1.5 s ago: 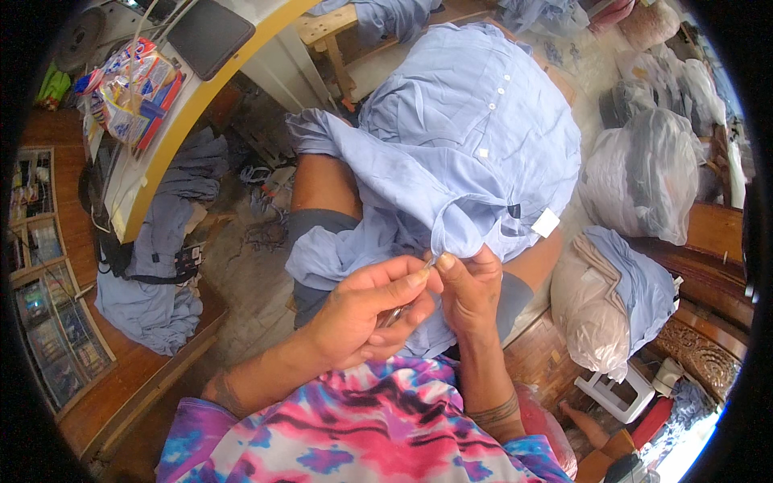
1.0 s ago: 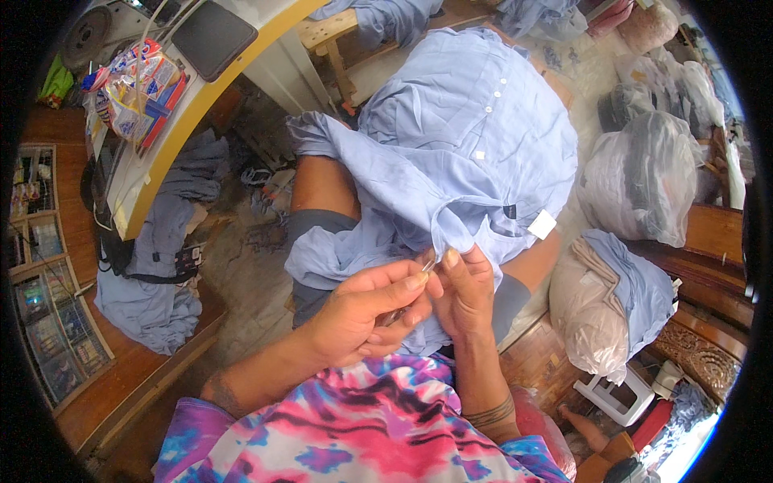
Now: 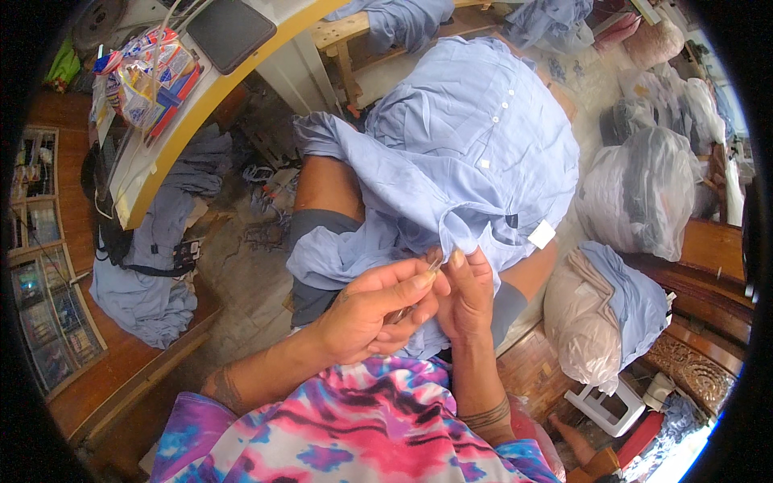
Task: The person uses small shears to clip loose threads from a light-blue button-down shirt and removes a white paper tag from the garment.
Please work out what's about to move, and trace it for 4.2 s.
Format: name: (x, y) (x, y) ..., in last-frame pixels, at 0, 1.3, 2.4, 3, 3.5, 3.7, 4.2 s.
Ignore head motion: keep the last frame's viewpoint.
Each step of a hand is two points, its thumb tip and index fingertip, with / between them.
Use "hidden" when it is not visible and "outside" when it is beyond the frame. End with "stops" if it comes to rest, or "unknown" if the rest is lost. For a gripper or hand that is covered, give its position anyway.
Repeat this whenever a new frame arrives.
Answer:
small thread shears: (422, 278) (416, 280) (410, 234) (416, 239) (414, 230) (407, 225) (415, 241)
light-blue button-down shirt: (411, 210) (407, 211) (417, 216) (434, 211) (439, 209) (438, 207) (447, 209)
left hand: (421, 272)/(442, 290) (422, 274)/(436, 291) (440, 241)/(426, 252) (442, 243)/(439, 259) (444, 236)/(440, 250) (435, 231)/(432, 238) (407, 229)/(442, 237)
right hand: (455, 254)/(448, 235) (443, 257)/(443, 242) (450, 268)/(459, 256) (457, 265)/(467, 254) (465, 255)/(468, 247) (478, 243)/(445, 247) (463, 214)/(443, 213)

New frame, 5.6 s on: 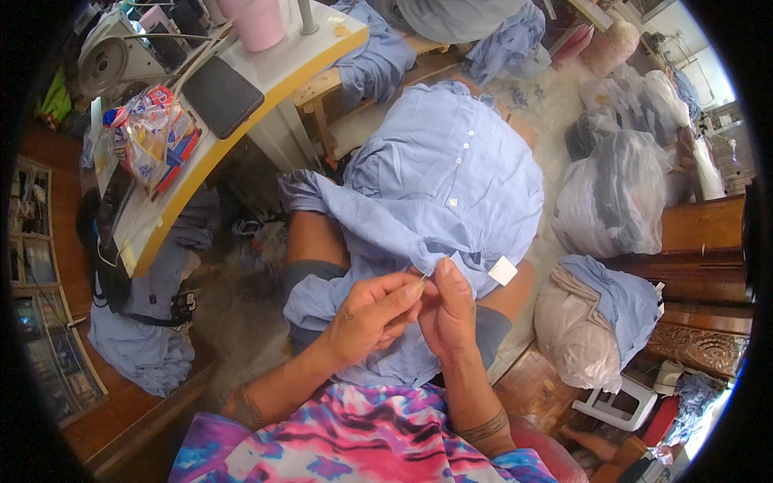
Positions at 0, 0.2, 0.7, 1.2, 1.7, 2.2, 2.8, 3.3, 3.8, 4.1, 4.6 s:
small thread shears: (408, 291) (405, 294) (396, 307) (402, 293) (378, 266) (392, 268) (390, 263) (389, 264) (374, 248) (355, 217) (332, 238)
light-blue button-down shirt: (393, 245) (391, 248) (389, 250) (392, 251) (398, 246) (404, 245) (415, 252) (420, 253) (412, 262) (403, 267) (397, 261)
left hand: (408, 285)/(431, 292) (403, 281)/(429, 294) (401, 283)/(431, 297) (408, 289)/(422, 295) (411, 270)/(405, 272) (413, 276)/(408, 281) (412, 272)/(405, 277) (415, 261)/(407, 274) (397, 256)/(387, 264) (380, 229)/(370, 230) (359, 245)/(352, 227)
right hand: (450, 259)/(424, 259) (448, 263)/(422, 261) (446, 267)/(428, 273) (448, 263)/(427, 261) (440, 274)/(437, 276) (428, 283)/(423, 278) (430, 278)/(422, 273) (447, 274)/(433, 282) (439, 279)/(432, 294) (437, 279)/(448, 277) (432, 283)/(439, 267)

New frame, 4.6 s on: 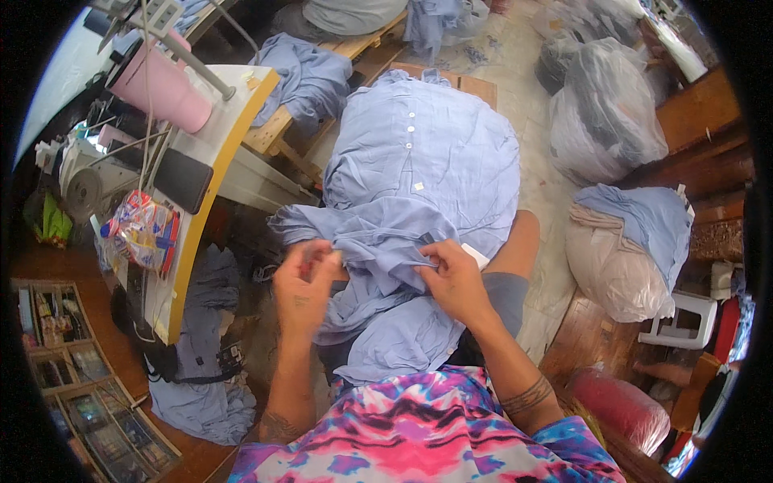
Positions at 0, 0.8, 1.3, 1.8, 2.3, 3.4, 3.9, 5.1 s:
small thread shears: (310, 261) (368, 276) (375, 289) (367, 287) (374, 294) (378, 289) (368, 291) (342, 286)
light-blue button-down shirt: (378, 261) (383, 245) (385, 247) (374, 242) (375, 241) (359, 247) (347, 253) (329, 254)
left hand: (335, 259)/(326, 244) (406, 277)/(403, 265) (403, 280)/(399, 264) (388, 270)/(384, 260) (389, 305)/(388, 265) (385, 303)/(385, 280) (376, 303)/(370, 276) (345, 297)/(349, 277)
right hand: (422, 270)/(424, 253) (437, 259)/(441, 247) (432, 259)/(418, 265) (418, 253)/(406, 265) (422, 245)/(409, 248) (402, 242)/(380, 254) (393, 249)/(373, 258) (374, 260)/(366, 246)

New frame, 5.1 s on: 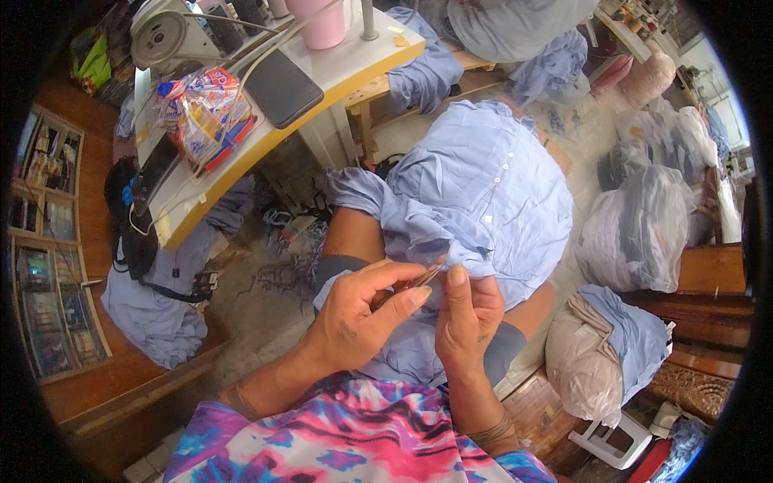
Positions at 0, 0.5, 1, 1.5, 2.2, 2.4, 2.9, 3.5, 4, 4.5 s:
small thread shears: (417, 281) (401, 282) (413, 276) (406, 262) (419, 291) (419, 288) (416, 282) (409, 281) (397, 281) (381, 276)
light-blue button-down shirt: (413, 244) (409, 247) (415, 249) (416, 246) (410, 251) (407, 252) (402, 252) (397, 249) (397, 248) (405, 245)
left hand: (419, 294)/(423, 275) (407, 284)/(415, 277) (438, 280)/(435, 282) (426, 274)/(428, 282) (419, 299)/(433, 300) (415, 297)/(432, 302) (409, 290)/(433, 301) (406, 288)/(424, 291) (404, 284)/(416, 282) (408, 275)/(405, 268)
right hand: (457, 271)/(451, 254) (451, 275)/(446, 260) (459, 281)/(445, 273) (460, 278)/(446, 276) (456, 267)/(442, 269) (454, 268)/(440, 269) (450, 266)/(436, 264) (440, 267)/(428, 263) (432, 269)/(431, 255) (441, 263)/(434, 257)

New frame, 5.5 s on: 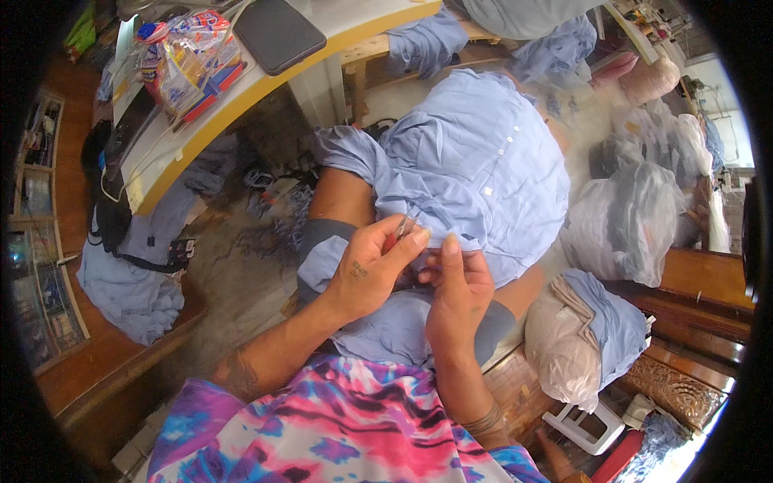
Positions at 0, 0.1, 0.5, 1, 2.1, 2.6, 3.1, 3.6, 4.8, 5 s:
small thread shears: (397, 235) (403, 239) (416, 246) (455, 216) (392, 203) (456, 185) (415, 180) (528, 207) (472, 265) (471, 272)
light-blue button-down shirt: (413, 215) (417, 216) (427, 214) (468, 244) (467, 218) (494, 224) (481, 218) (500, 227) (477, 216) (476, 214)
left hand: (426, 236)/(421, 250) (425, 243)/(423, 255) (438, 245)/(432, 236) (483, 218)/(466, 225) (418, 210)/(413, 211) (478, 202)/(470, 193) (441, 190)/(430, 182) (544, 234)/(536, 226) (474, 253)/(488, 266) (477, 259)/(488, 275)
right hand: (453, 241)/(440, 243) (460, 243)/(441, 247) (479, 244)/(453, 257) (550, 236)/(524, 244) (495, 228)/(507, 218) (464, 255)/(467, 259) (511, 255)/(514, 265) (514, 273)/(490, 266) (504, 246)/(487, 248) (503, 249)/(484, 248)

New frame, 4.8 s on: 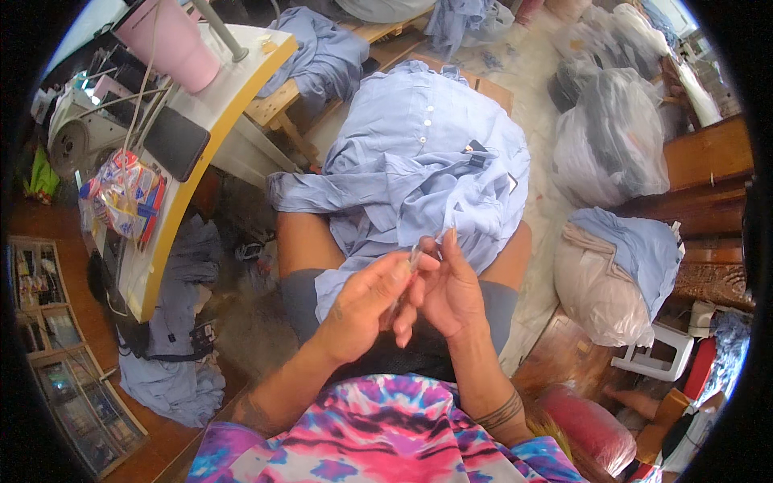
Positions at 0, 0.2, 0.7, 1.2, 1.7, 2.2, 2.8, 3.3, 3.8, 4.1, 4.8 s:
left hand: (398, 261)/(430, 264) (403, 266)/(434, 273) (399, 263)/(439, 275) (395, 261)/(437, 274) (394, 260)/(436, 273) (394, 259)/(436, 272) (393, 259)/(430, 271) (395, 259)/(431, 271) (391, 265)/(413, 274) (404, 278)/(429, 289) (402, 270)/(417, 265)
right hand: (452, 234)/(433, 243) (451, 238)/(430, 245) (449, 239)/(428, 244) (447, 239)/(424, 243) (447, 239)/(424, 245) (447, 235)/(421, 242) (442, 237)/(419, 245) (442, 239)/(417, 249) (438, 253)/(426, 258) (440, 252)/(423, 258) (433, 261)/(419, 253)

